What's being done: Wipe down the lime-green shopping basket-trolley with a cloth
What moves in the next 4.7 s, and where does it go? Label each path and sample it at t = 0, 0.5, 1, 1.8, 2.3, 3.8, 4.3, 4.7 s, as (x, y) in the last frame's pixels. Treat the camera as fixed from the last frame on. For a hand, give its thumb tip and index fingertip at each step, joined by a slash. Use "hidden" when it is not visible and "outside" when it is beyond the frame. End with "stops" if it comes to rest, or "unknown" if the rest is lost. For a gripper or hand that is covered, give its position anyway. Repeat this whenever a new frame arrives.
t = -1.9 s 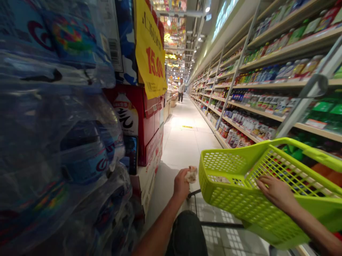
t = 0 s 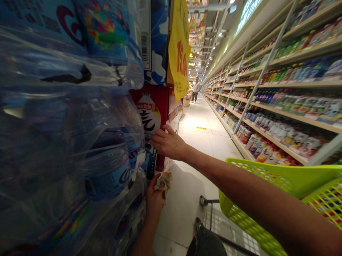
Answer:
crumpled whitish cloth: (164, 183) (164, 183) (164, 183) (164, 183) (164, 183) hidden hidden (171, 189)
right hand: (153, 146)/(151, 145) (153, 147)/(154, 146) (153, 147)/(154, 147) (153, 146)/(152, 146) (156, 149)/(152, 147) (151, 178)/(151, 169) (153, 179)/(151, 165) (173, 196)/(170, 181)

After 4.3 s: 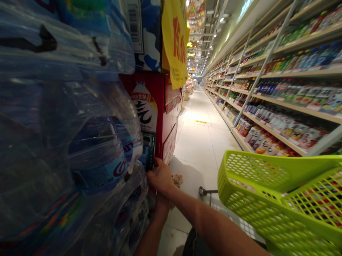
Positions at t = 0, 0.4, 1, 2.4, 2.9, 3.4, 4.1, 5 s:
lime-green shopping basket-trolley: (283, 198) (283, 198) outside (341, 230) (335, 217) outside (340, 212) (323, 207)
crumpled whitish cloth: hidden (170, 181) (251, 189) hidden outside (309, 201) (241, 185) (265, 201)
right hand: (151, 172)/(149, 158) (171, 188)/(169, 173) (258, 196)/(251, 185) unknown

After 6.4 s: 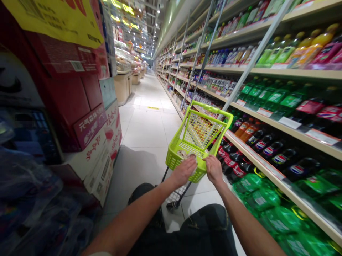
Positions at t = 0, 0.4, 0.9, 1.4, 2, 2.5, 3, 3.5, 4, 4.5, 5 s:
lime-green shopping basket-trolley: (196, 142) (198, 142) (197, 141) (197, 138) (195, 137) (194, 136) (193, 137) stops
crumpled whitish cloth: (191, 157) (189, 154) (189, 152) (195, 154) (197, 167) (200, 166) (202, 170) (202, 158) (199, 158) (190, 159) (209, 161)
left hand: (187, 165)/(192, 161) (186, 162)/(191, 157) (188, 161)/(193, 158) (192, 146)/(200, 150) (169, 155)/(177, 148) (173, 156)/(181, 150) (174, 157)/(181, 150) (177, 160)/(184, 152) (180, 161)/(187, 153) (181, 164)/(189, 156) (184, 159)/(189, 153)
right hand: (208, 160)/(202, 160) (208, 160)/(203, 161) (211, 164)/(204, 157) (192, 159)/(195, 148) (196, 177)/(192, 175) (199, 175)/(194, 173) (202, 170)/(195, 166) (203, 164)/(198, 154) (203, 163)/(197, 155) (197, 165)/(191, 156) (213, 164)/(209, 156)

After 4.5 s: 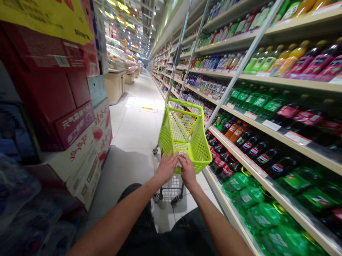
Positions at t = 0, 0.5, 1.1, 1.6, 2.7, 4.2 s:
lime-green shopping basket-trolley: (184, 137) (182, 138) (183, 142) (185, 146) (181, 148) (174, 146)
crumpled whitish cloth: (181, 159) (199, 161) (207, 168) (222, 164) (218, 174) (184, 149)
left hand: (172, 164)/(180, 157) (175, 160)/(180, 154) (191, 174)/(188, 171) (200, 177)/(198, 169) (188, 153)/(183, 151) (174, 148)/(178, 145)
right hand: (188, 165)/(182, 157) (203, 164)/(199, 157) (207, 172)/(205, 164) (223, 169)/(220, 161) (216, 182)/(218, 171) (188, 157)/(186, 148)

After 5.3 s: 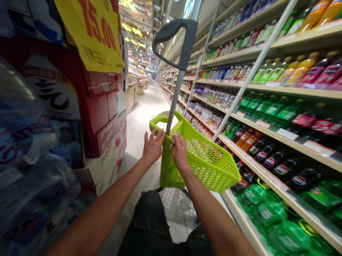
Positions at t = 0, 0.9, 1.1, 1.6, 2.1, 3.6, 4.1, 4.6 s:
crumpled whitish cloth: (175, 139) (200, 154) (227, 167) (239, 174) (233, 171) (173, 144) (168, 142) (182, 144)
left hand: (159, 144)/(166, 132) (183, 156)/(188, 147) (183, 157)/(188, 147) (184, 158)/(190, 148) (184, 160)/(190, 149) (159, 142)/(165, 132) (157, 142)/(165, 132) (164, 150)/(170, 138)
right hand: (178, 145)/(175, 137) (205, 164)/(201, 156) (225, 172)/(221, 165) (235, 176)/(232, 169) (230, 174)/(227, 167) (168, 154)/(161, 148) (171, 156)/(165, 150) (181, 156)/(176, 148)

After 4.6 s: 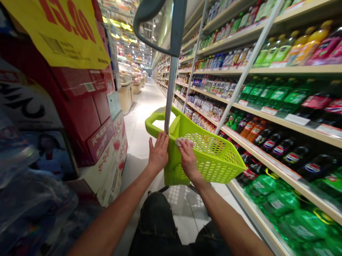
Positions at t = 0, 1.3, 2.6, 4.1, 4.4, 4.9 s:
crumpled whitish cloth: (183, 142) (219, 160) (253, 173) (221, 177) (221, 183) (227, 172)
left hand: (165, 151)/(170, 137) (200, 166)/(207, 157) (217, 180)/(226, 173) (219, 183)/(219, 182) (221, 191)/(222, 191) (210, 182)/(213, 174)
right hand: (183, 155)/(177, 147) (221, 177)/(215, 167) (253, 189)/(249, 178) (227, 185)/(222, 174) (218, 194)/(218, 181) (229, 183)/(222, 176)

